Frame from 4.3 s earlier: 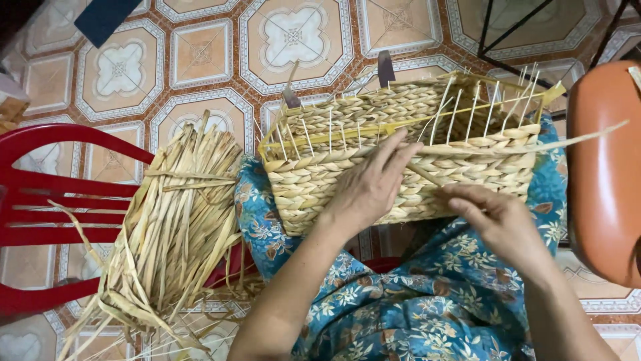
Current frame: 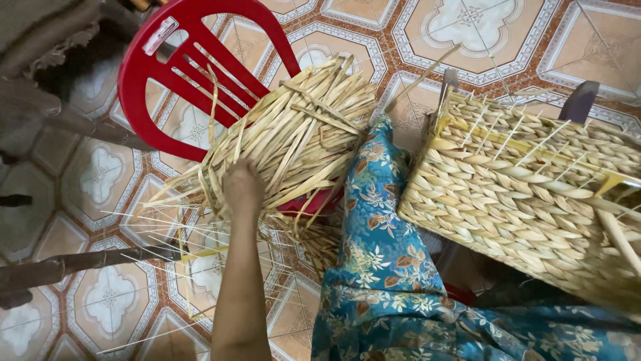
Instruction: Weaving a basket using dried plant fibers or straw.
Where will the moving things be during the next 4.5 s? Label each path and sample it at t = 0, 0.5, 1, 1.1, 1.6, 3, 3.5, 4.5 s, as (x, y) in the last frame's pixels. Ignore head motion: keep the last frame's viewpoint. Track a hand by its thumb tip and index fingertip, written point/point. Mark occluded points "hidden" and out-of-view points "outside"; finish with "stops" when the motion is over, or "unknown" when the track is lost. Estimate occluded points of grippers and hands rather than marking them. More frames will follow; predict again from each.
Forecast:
woven rectangular basket: (531, 206) (531, 206) (531, 206) (531, 206) (531, 206) (572, 216) (559, 207) (560, 210)
dried fiber strand: hidden hidden (296, 161) (325, 172) (374, 203) hidden outside outside
dried fiber strand: (621, 244) (621, 244) (621, 244) (621, 244) (621, 244) (621, 244) (622, 261) outside
left hand: (253, 165)/(249, 160) (328, 117)/(328, 122) (292, 145)/(301, 143) (315, 165)/(321, 159) (378, 208)/(388, 198) (589, 229)/(599, 215) (619, 221)/(626, 211) (627, 250)/outside

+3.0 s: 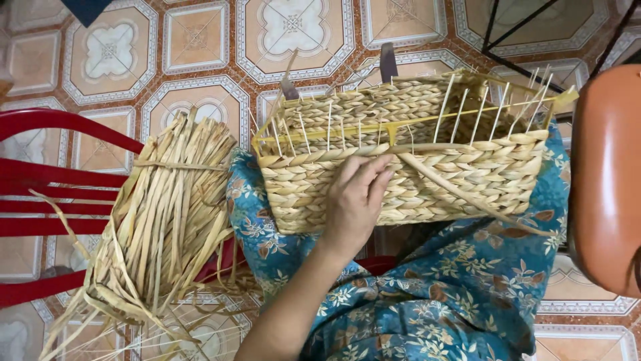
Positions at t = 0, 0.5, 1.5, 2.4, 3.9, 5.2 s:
woven rectangular basket: (401, 160) (392, 157) (394, 159) (387, 160) (390, 158) (385, 164)
dried fiber strand: hidden (564, 171) (582, 163) (494, 214) (559, 83) (578, 158)
dried fiber strand: (471, 198) (431, 182) (594, 146) (484, 147) (457, 166) (595, 159)
left hand: (390, 173)/(390, 159) (407, 155)/(403, 147) (426, 172)/(430, 152) (425, 148)/(432, 142) (432, 144)/(430, 144) (463, 156)/(460, 144)
right hand: (580, 191)/(575, 170) (434, 149)/(439, 140) (459, 168)/(462, 160) (477, 155)/(492, 134) (466, 155)/(459, 150) (493, 159)/(484, 130)

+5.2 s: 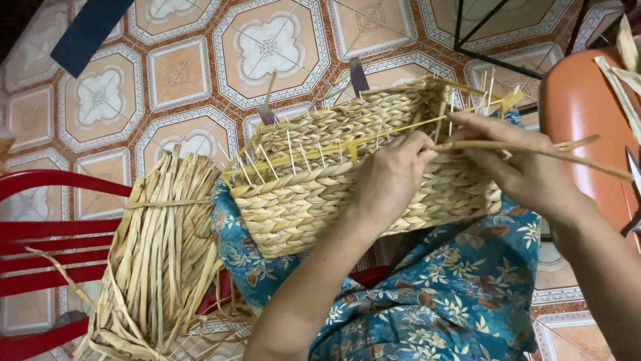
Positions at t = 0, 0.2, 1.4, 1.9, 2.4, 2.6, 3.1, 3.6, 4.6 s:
dried fiber strand: (536, 151) (551, 156) hidden hidden hidden (543, 199) stops
dried fiber strand: hidden hidden hidden hidden hidden (278, 260) (427, 231) (473, 212) (598, 161)
dried fiber strand: (566, 145) (471, 109) hidden hidden hidden hidden (517, 147) stops
left hand: (435, 156)/(430, 145) (424, 148)/(421, 146) (271, 199)/(269, 184) (182, 251)/(173, 254) (176, 268)/(183, 269) (297, 305)/(300, 300) (421, 304)/(416, 299) (407, 189)/(408, 175) (427, 150)/(418, 149)
right hand: (465, 155)/(452, 128) (444, 153)/(437, 128) unknown

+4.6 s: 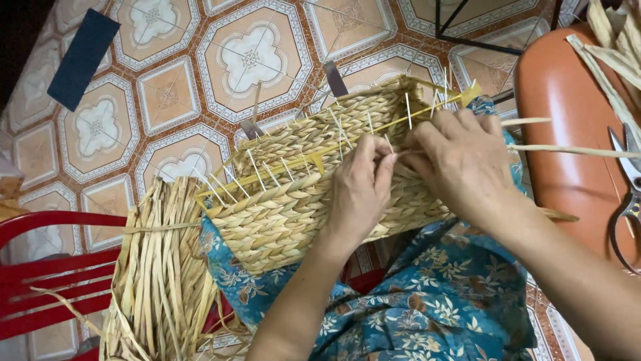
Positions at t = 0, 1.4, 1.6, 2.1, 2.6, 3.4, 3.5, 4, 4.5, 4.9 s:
dried fiber strand: (561, 149) (585, 216) (447, 172) (442, 170) (603, 86) (469, 204) (466, 200) (470, 192) (486, 144) (554, 85)
left hand: (393, 154)/(384, 154) (403, 146)/(404, 140) (410, 152)/(417, 142) (382, 150)/(382, 133) (432, 153)/(424, 144) (419, 141)/(429, 138) (426, 149)/(434, 136) (403, 137)/(406, 131) (446, 166)/(444, 129) (431, 144)/(431, 138)
right hand: (408, 161)/(418, 145) (430, 167)/(423, 148) (450, 151)/(447, 125) (456, 178)/(470, 130) (458, 143)/(454, 133) (444, 157)/(446, 134) (455, 153)/(466, 117) (472, 147)/(476, 136) (475, 165)/(481, 157) (457, 142)/(454, 127)

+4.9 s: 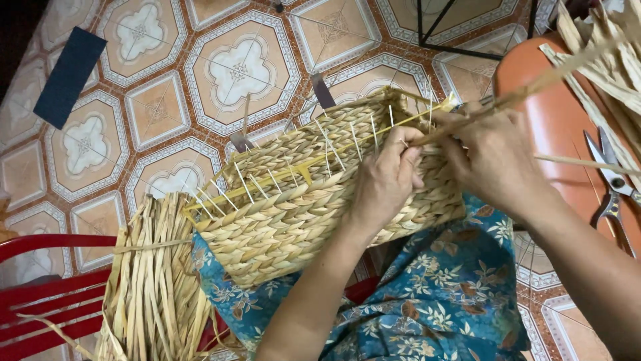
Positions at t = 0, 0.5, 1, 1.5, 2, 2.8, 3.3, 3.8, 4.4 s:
dried fiber strand: (531, 88) (458, 156) (471, 158) (592, 110) (481, 55) (497, 68) (453, 52) (451, 157) (458, 147)
left hand: (418, 147)/(418, 142) (430, 146)/(436, 130) (406, 151)/(403, 139) (443, 152)/(439, 143) (434, 159)/(427, 151) (428, 158)/(420, 150) (428, 154)/(420, 150) (433, 135)/(428, 136) (432, 136)/(437, 131)
right hand: (443, 145)/(439, 130) (465, 134)/(471, 114) (486, 147)/(494, 126) (469, 134)/(470, 127) (446, 138)/(437, 131) (420, 124)/(420, 113) (428, 133)/(433, 120) (441, 120)/(438, 106) (475, 112)/(466, 117)

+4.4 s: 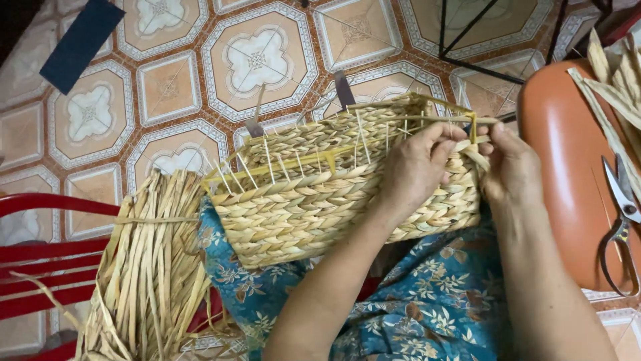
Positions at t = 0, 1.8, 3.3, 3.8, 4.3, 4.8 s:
woven rectangular basket: (346, 186) (362, 197) (362, 197) (362, 197) (357, 197) (350, 196)
dried fiber strand: (477, 157) hidden hidden (571, 133) (571, 133) (591, 111)
dried fiber strand: hidden hidden (157, 197) (472, 202) (582, 183) outside
left hand: (457, 143)/(462, 138) (133, 297)/(113, 311) (148, 175)/(150, 168) (433, 213)/(428, 198) (482, 167)/(475, 152) (480, 143)/(471, 155)
right hand: (499, 124)/(488, 128) (484, 161)/(478, 153) unknown

